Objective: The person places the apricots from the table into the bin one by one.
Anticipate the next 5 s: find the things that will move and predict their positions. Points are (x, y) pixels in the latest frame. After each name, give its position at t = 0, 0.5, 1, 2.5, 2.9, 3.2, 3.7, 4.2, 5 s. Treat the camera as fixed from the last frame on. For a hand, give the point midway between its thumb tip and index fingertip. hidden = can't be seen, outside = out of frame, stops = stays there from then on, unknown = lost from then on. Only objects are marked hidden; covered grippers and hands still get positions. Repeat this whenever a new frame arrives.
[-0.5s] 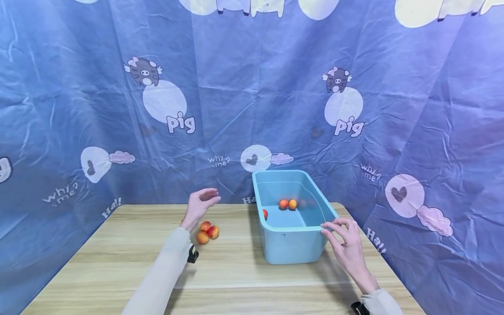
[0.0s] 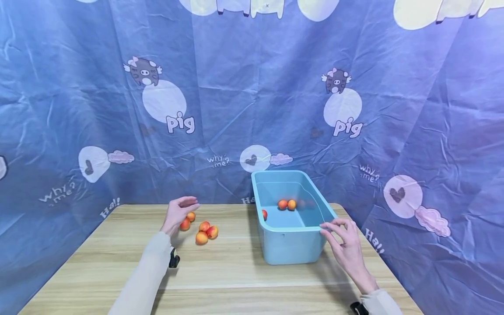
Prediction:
red-orange apricot: (185, 225) (185, 225) (184, 224) (181, 223) (178, 215) (178, 212) (193, 202) (217, 189) (255, 180)
left hand: (201, 204) (191, 216) (190, 223) (186, 224) (190, 214) (193, 212) (202, 202) (228, 189) (265, 181)

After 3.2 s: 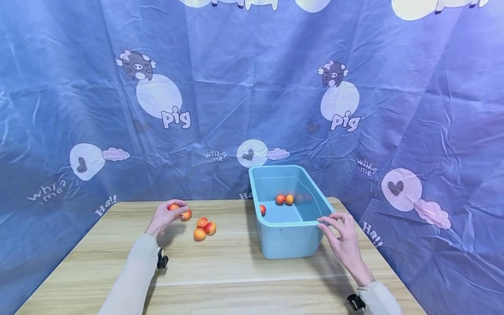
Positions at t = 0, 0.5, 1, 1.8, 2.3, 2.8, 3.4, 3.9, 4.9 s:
red-orange apricot: (174, 209) (189, 198) (214, 185) (252, 175) (265, 176) (274, 177) (277, 180) (277, 178) hidden
left hand: (190, 209) (199, 199) (225, 185) (263, 176) (275, 177) (284, 180) (287, 181) (286, 178) (276, 177)

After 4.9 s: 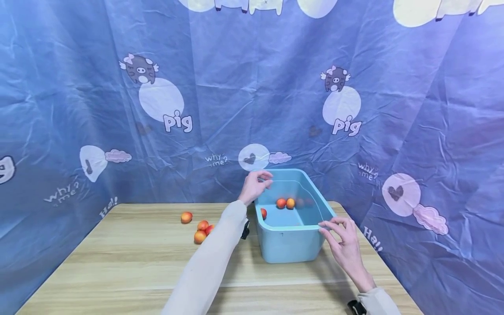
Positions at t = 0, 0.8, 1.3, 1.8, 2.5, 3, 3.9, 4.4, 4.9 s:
red-orange apricot: (187, 217) (187, 217) (187, 217) (187, 217) (187, 217) (187, 217) (188, 219) (189, 216) (195, 211)
left hand: (278, 181) (261, 186) (253, 189) (238, 196) (201, 206) (189, 214) (192, 221) (194, 220) (201, 214)

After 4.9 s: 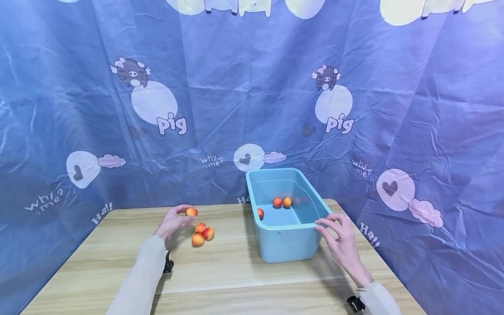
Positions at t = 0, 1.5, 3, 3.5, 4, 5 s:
red-orange apricot: (191, 213) (233, 192) (264, 184) (270, 182) (274, 180) (273, 178)
left hand: (197, 216) (240, 194) (272, 186) (278, 183) (282, 181) (281, 180)

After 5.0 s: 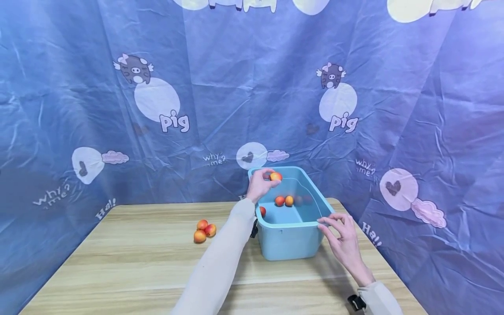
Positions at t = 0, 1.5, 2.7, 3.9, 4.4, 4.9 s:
red-orange apricot: (276, 177) (292, 210) stops
left hand: (284, 178) (274, 177) (217, 202) (199, 229) (203, 236) (205, 242)

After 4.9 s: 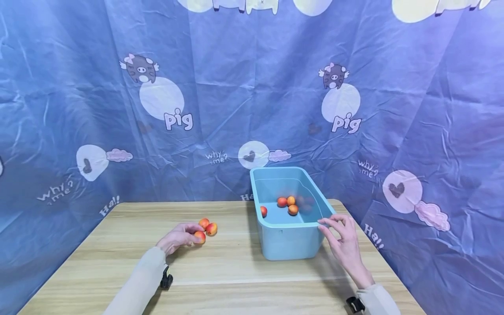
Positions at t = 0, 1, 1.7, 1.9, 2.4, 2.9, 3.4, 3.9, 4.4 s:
red-orange apricot: (199, 237) (203, 231) (213, 217) (216, 212) (221, 204) (235, 195) (247, 189) (261, 181) (273, 179)
left hand: (205, 239) (210, 234) (221, 218) (224, 214) (229, 203) (244, 196) (254, 189) (269, 180) (282, 179)

